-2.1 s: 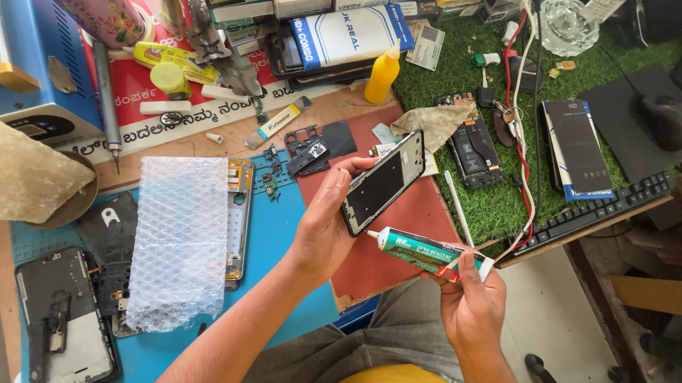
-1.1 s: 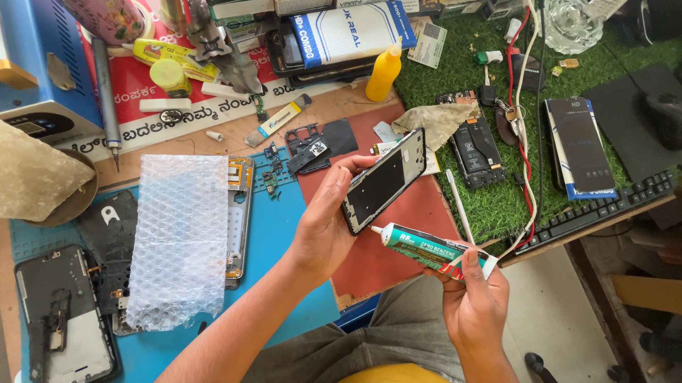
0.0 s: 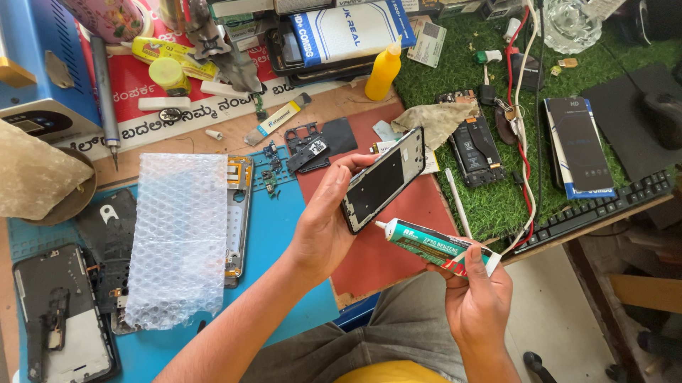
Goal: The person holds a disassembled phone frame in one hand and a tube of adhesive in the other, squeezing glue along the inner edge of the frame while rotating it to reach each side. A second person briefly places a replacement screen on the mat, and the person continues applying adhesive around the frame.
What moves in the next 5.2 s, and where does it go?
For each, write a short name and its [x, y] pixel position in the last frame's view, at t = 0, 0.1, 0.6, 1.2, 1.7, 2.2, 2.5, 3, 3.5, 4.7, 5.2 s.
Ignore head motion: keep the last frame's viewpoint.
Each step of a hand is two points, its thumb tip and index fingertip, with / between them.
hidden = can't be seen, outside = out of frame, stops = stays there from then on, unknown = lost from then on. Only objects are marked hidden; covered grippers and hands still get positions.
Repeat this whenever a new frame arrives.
green and white adhesive tube: [438, 247] [439, 246] [440, 246] [441, 245] [440, 245] [442, 243] [444, 242] [444, 241] [446, 240] stops

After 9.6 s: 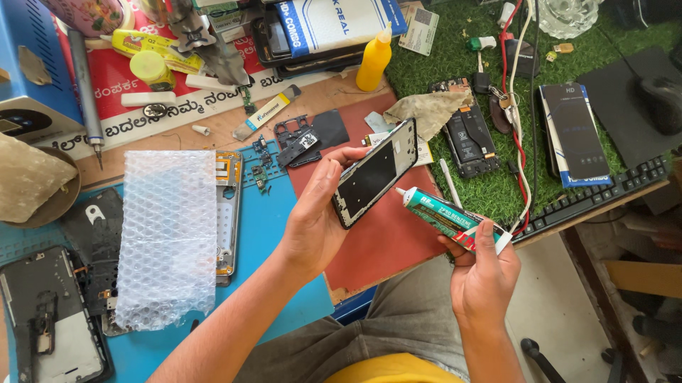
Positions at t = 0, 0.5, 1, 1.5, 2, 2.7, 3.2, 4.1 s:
disassembled phone frame: [375, 173] [375, 173] [374, 174] [374, 174] [374, 174] [376, 183] [376, 198] [408, 267]
green and white adhesive tube: [452, 221] [454, 220] [455, 218] [455, 218] [456, 217] [476, 213] [496, 212] [465, 187]
left hand: [332, 165]/[360, 153] [333, 164]/[360, 152] [332, 165]/[360, 153] [333, 164]/[362, 154] [334, 164]/[361, 153] [329, 163]/[359, 156] [326, 170]/[355, 164] [387, 358]/[376, 239]
right hand: [491, 224]/[473, 220] [493, 223]/[475, 218] [494, 222]/[476, 216] [494, 222]/[477, 216] [494, 220]/[478, 213] [521, 221]/[493, 216] [542, 223]/[516, 202] [509, 200]/[462, 204]

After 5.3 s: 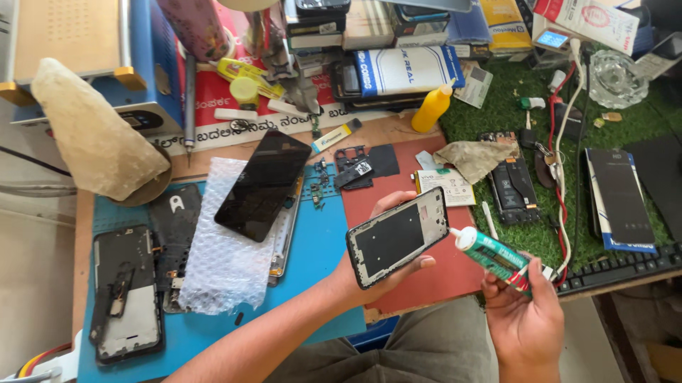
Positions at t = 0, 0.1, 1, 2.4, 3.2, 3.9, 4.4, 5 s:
green and white adhesive tube: [499, 259] [498, 269] [486, 279] [489, 280] [491, 278] stops
left hand: [433, 262]/[412, 196] [435, 265]/[417, 200] [432, 264]/[414, 199] [429, 264]/[421, 212] [431, 265]/[422, 213] [430, 265]/[419, 207] [430, 266]/[417, 206] [432, 265]/[416, 202]
right hand: [541, 264]/[519, 255] [543, 280]/[521, 269] [529, 277]/[510, 273] [531, 279]/[513, 272] stops

